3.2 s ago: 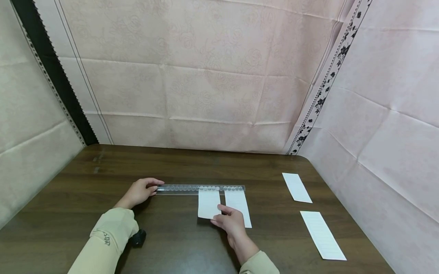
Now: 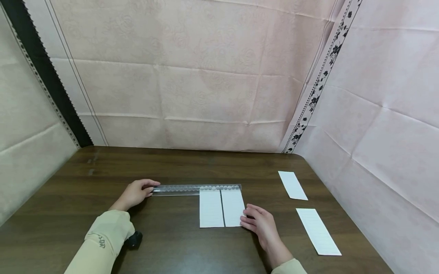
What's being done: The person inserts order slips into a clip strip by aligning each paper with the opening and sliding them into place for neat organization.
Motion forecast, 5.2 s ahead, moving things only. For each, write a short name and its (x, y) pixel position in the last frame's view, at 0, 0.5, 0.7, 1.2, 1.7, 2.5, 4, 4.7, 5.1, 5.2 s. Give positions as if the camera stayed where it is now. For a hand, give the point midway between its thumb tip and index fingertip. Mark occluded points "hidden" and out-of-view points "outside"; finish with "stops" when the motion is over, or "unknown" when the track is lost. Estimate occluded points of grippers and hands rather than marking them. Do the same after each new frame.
right hand: (246, 208) (253, 208) (257, 208) (266, 207) (274, 210) (287, 211) (311, 216) (319, 226) stops

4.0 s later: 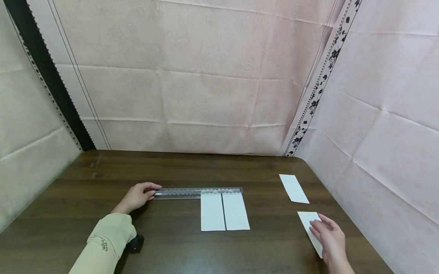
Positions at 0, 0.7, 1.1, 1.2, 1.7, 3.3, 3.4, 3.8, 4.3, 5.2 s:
white lined order slip: (315, 232) (315, 232) (319, 234) (318, 234) (317, 230) hidden hidden (299, 217) (293, 214) (284, 208)
right hand: (313, 218) (320, 229) stops

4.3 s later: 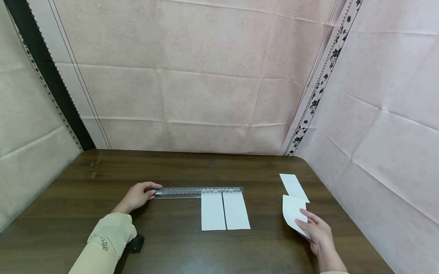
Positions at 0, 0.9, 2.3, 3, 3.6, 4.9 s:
white lined order slip: (294, 214) (285, 208) (271, 202) (263, 200) (255, 198) (239, 196)
right hand: (294, 215) (285, 209) (272, 204) (264, 202) (256, 201) (239, 198)

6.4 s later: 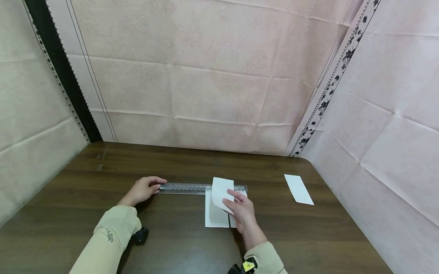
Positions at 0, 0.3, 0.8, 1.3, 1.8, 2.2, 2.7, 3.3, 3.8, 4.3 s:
white lined order slip: (222, 195) (217, 195) (209, 195) (200, 198) (194, 199) (187, 200) (178, 203) (171, 203) (169, 202) (169, 200)
right hand: (223, 196) (218, 197) (209, 196) (201, 198) (196, 198) (190, 202) (180, 205) (174, 205) (170, 204) (171, 202)

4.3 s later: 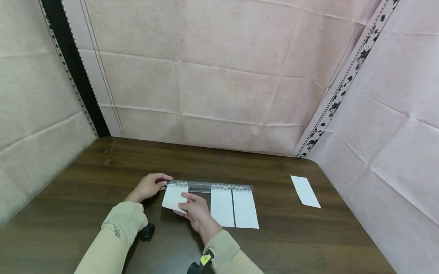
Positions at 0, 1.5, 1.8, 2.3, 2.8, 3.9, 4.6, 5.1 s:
white lined order slip: (176, 197) (179, 197) (181, 197) (183, 197) (186, 197) (194, 197) (198, 198) (199, 200)
right hand: (177, 200) (182, 201) (183, 202) (186, 202) (189, 203) (197, 203) (201, 203) (203, 202)

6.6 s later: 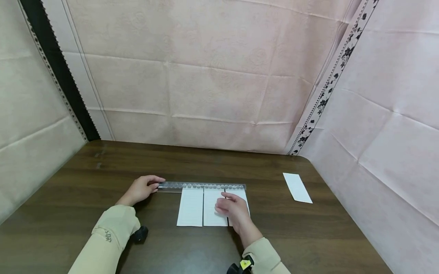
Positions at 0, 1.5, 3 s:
right hand: (218, 197) (243, 192) (261, 191)

